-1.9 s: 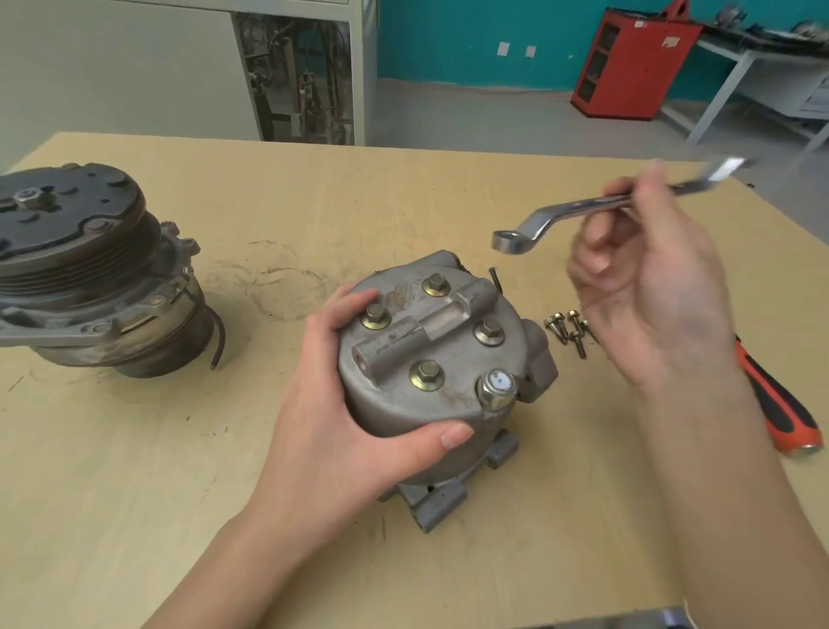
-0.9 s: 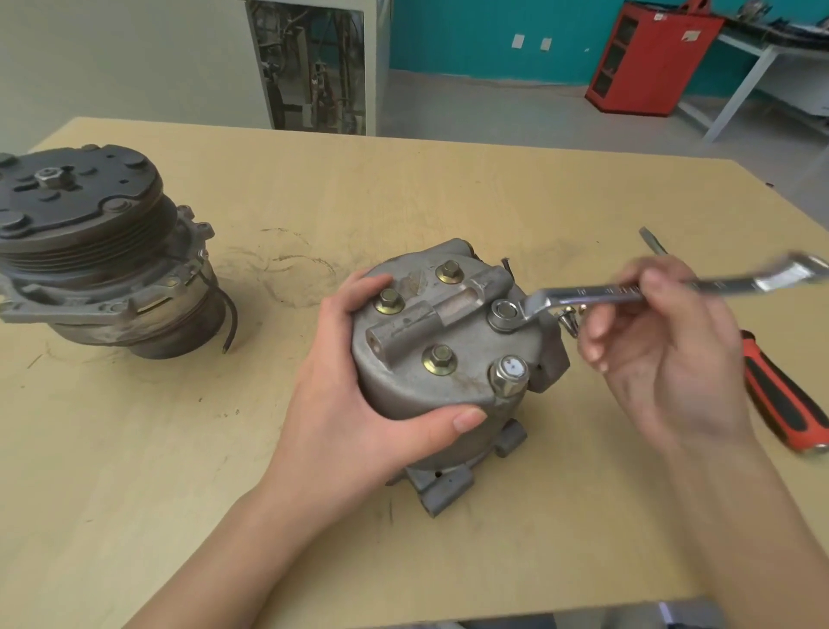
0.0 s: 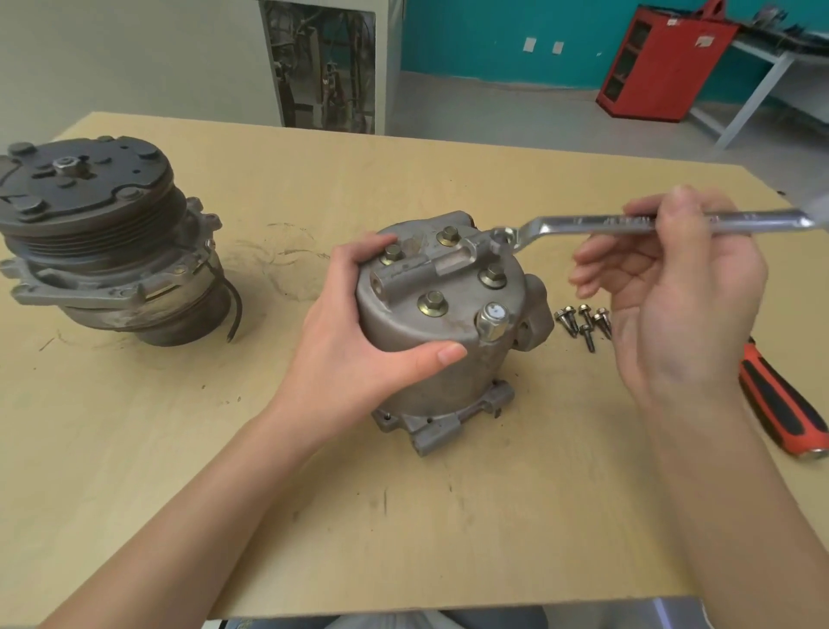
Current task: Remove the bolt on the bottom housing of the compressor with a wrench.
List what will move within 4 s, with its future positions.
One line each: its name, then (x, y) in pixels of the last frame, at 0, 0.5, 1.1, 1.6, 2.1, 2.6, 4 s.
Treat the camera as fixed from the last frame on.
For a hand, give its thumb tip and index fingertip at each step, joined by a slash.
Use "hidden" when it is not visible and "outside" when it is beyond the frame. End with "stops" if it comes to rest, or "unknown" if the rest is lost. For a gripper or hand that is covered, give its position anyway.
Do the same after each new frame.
silver offset ring wrench: (667, 223) (603, 406) (652, 289) (590, 145) (618, 376) (593, 400) (655, 296)
right hand: (670, 185)/(631, 213) (573, 342)/(559, 350) (596, 282)/(612, 273) (578, 124)/(573, 135) (541, 308)/(545, 301) (524, 337)/(553, 322) (591, 295)/(607, 281)

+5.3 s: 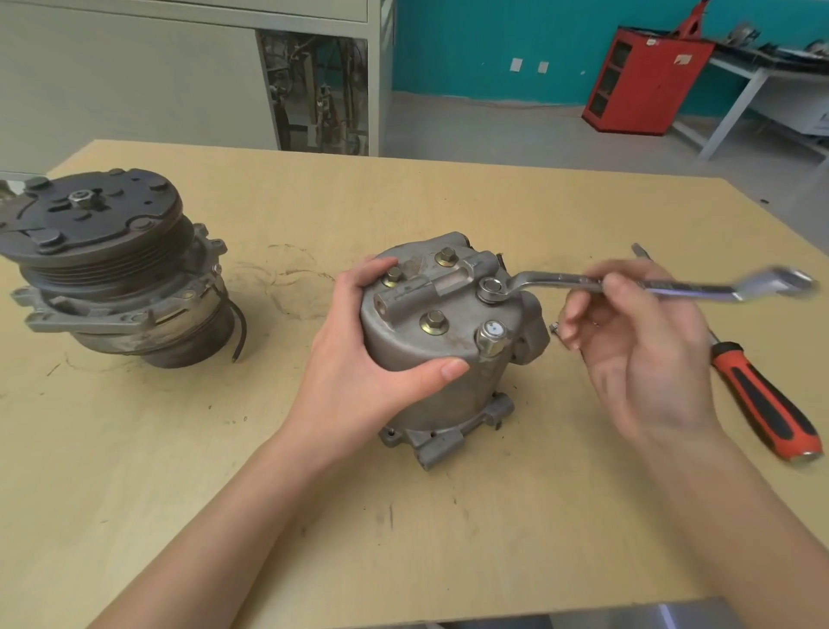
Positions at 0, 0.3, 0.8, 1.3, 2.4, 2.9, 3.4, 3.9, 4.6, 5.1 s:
silver offset ring wrench: (637, 285) (543, 230) (653, 322) (622, 386) (646, 358) (604, 395) (585, 244) (639, 182) (640, 353) (529, 219)
right hand: (592, 280)/(584, 282) (536, 222)/(529, 229) (558, 280)/(540, 272) (565, 339)/(534, 325) (580, 309)/(576, 281) (549, 336)/(542, 311) (565, 235)/(563, 241) (608, 156)/(576, 185) (573, 314)/(553, 318) (523, 201)/(509, 214)

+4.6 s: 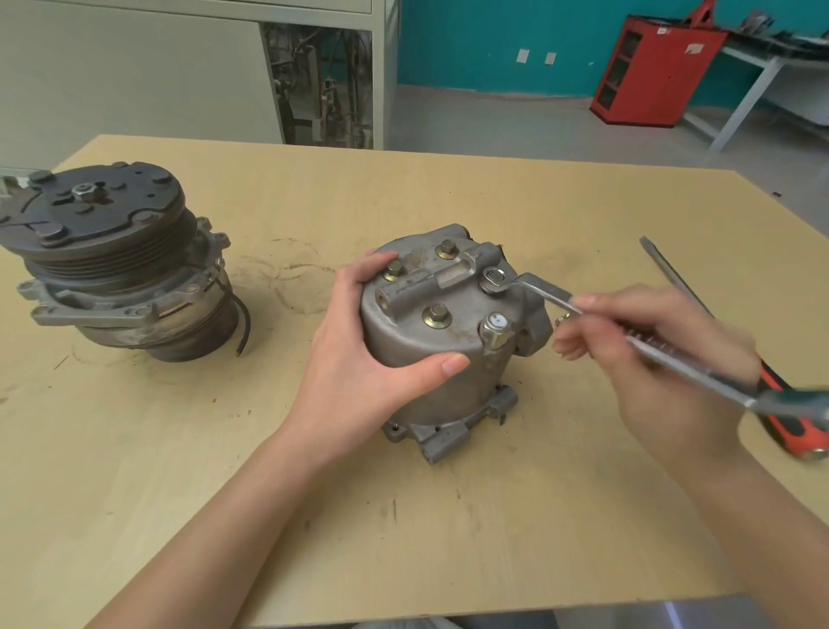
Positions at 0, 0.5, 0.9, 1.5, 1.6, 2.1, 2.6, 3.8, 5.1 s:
silver offset ring wrench: (648, 348) (534, 211) (678, 240) (642, 351) (661, 292) (568, 148) (651, 359) (527, 194) (640, 359)
right hand: (579, 308)/(559, 312) (529, 193)/(514, 206) (627, 208)/(602, 237) (584, 318)/(569, 319) (603, 267)/(594, 272) (558, 137)/(548, 144) (575, 296)/(568, 284) (521, 170)/(514, 178) (569, 326)/(575, 344)

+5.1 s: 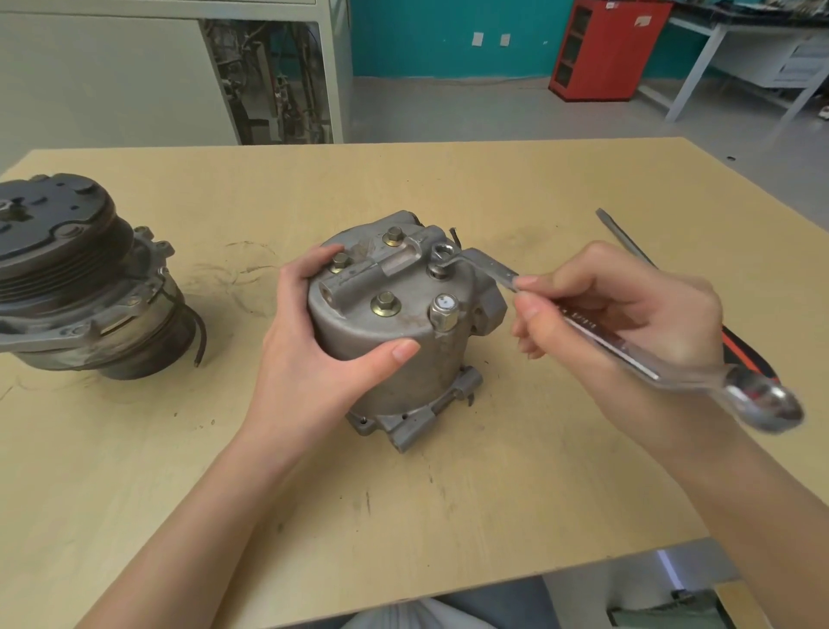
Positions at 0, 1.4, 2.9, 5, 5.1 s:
silver offset ring wrench: (583, 324) (454, 191) (582, 271) (605, 390) (583, 396)
gray compressor housing: (400, 328) (401, 329) (424, 332) (435, 333) (435, 333)
hex housing bolt: (440, 261) (444, 262) (549, 313) hidden hidden
left hand: (414, 348)/(350, 244) (418, 349)/(350, 243) (460, 342)/(414, 229) (490, 342)/(430, 274) (488, 343)/(429, 275)
right hand: (513, 299)/(522, 316) (425, 146)/(426, 187) (542, 304)/(554, 309) (595, 320)/(539, 335) (551, 350)/(530, 342)

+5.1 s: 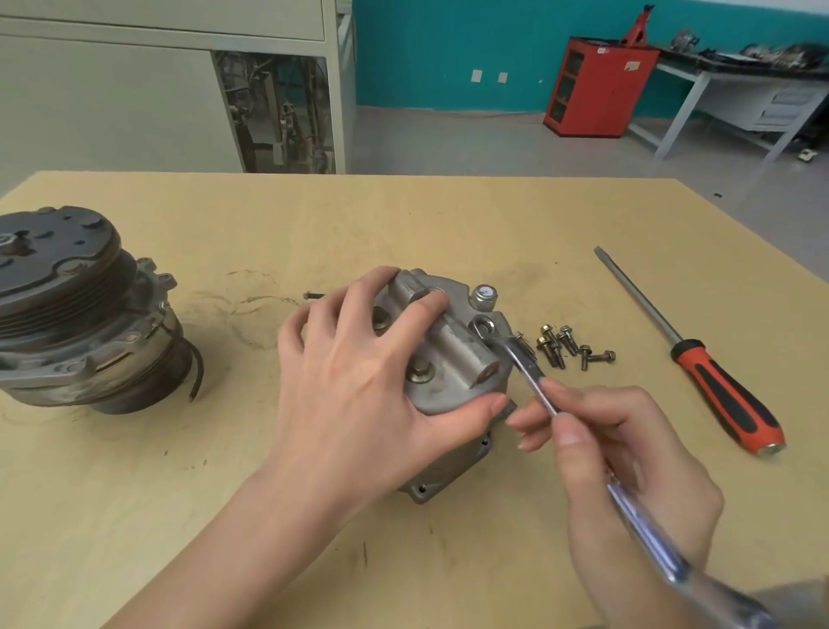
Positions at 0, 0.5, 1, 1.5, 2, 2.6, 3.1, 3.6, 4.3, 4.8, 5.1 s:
silver offset ring wrench: (596, 460) (621, 438) (639, 397) (582, 290) (410, 250) (431, 235) (539, 220) (649, 383) (507, 255) (388, 253) (487, 173)
left hand: (496, 394)/(434, 318) (497, 396)/(435, 317) (498, 396)/(437, 317) (498, 397)/(440, 318) (499, 399)/(422, 285) (500, 400)/(399, 291) (498, 394)/(421, 279) (498, 395)/(429, 298) (503, 401)/(407, 274) (503, 405)/(401, 292) (504, 403)/(401, 290)
right hand: (563, 410)/(541, 400) (583, 400)/(551, 392) (581, 377)/(568, 375) (559, 289)/(556, 288) (393, 255)/(392, 272) (414, 227)/(413, 248) (517, 200)/(536, 214) (593, 333)/(575, 335) (480, 248)/(510, 247) (355, 243)/(375, 265) (468, 157)/(494, 166)

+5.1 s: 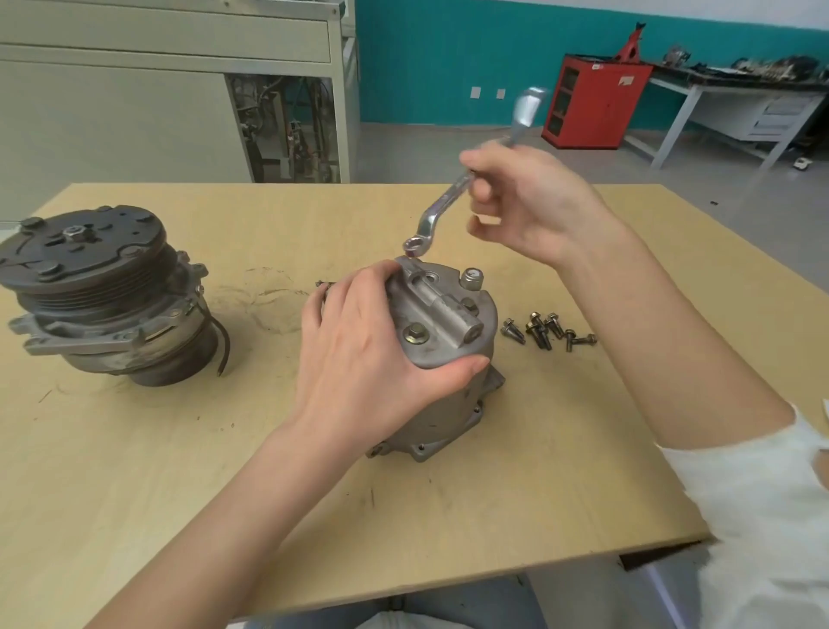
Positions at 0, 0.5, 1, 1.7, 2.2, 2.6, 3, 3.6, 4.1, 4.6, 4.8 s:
silver offset ring wrench: (473, 172) (601, 332) (607, 344) (386, 244) (429, 215) (547, 191) (609, 348) (528, 249) (387, 244) (525, 185) (605, 258)
right hand: (457, 160)/(478, 166) (558, 281)/(539, 307) (547, 316)/(539, 325) (349, 240)/(367, 253) (394, 190)/(399, 212) (553, 179)/(543, 174) (561, 324)/(547, 309) (524, 237)/(534, 239) (350, 236)/(380, 251) (520, 176)/(512, 182) (579, 230)/(562, 251)

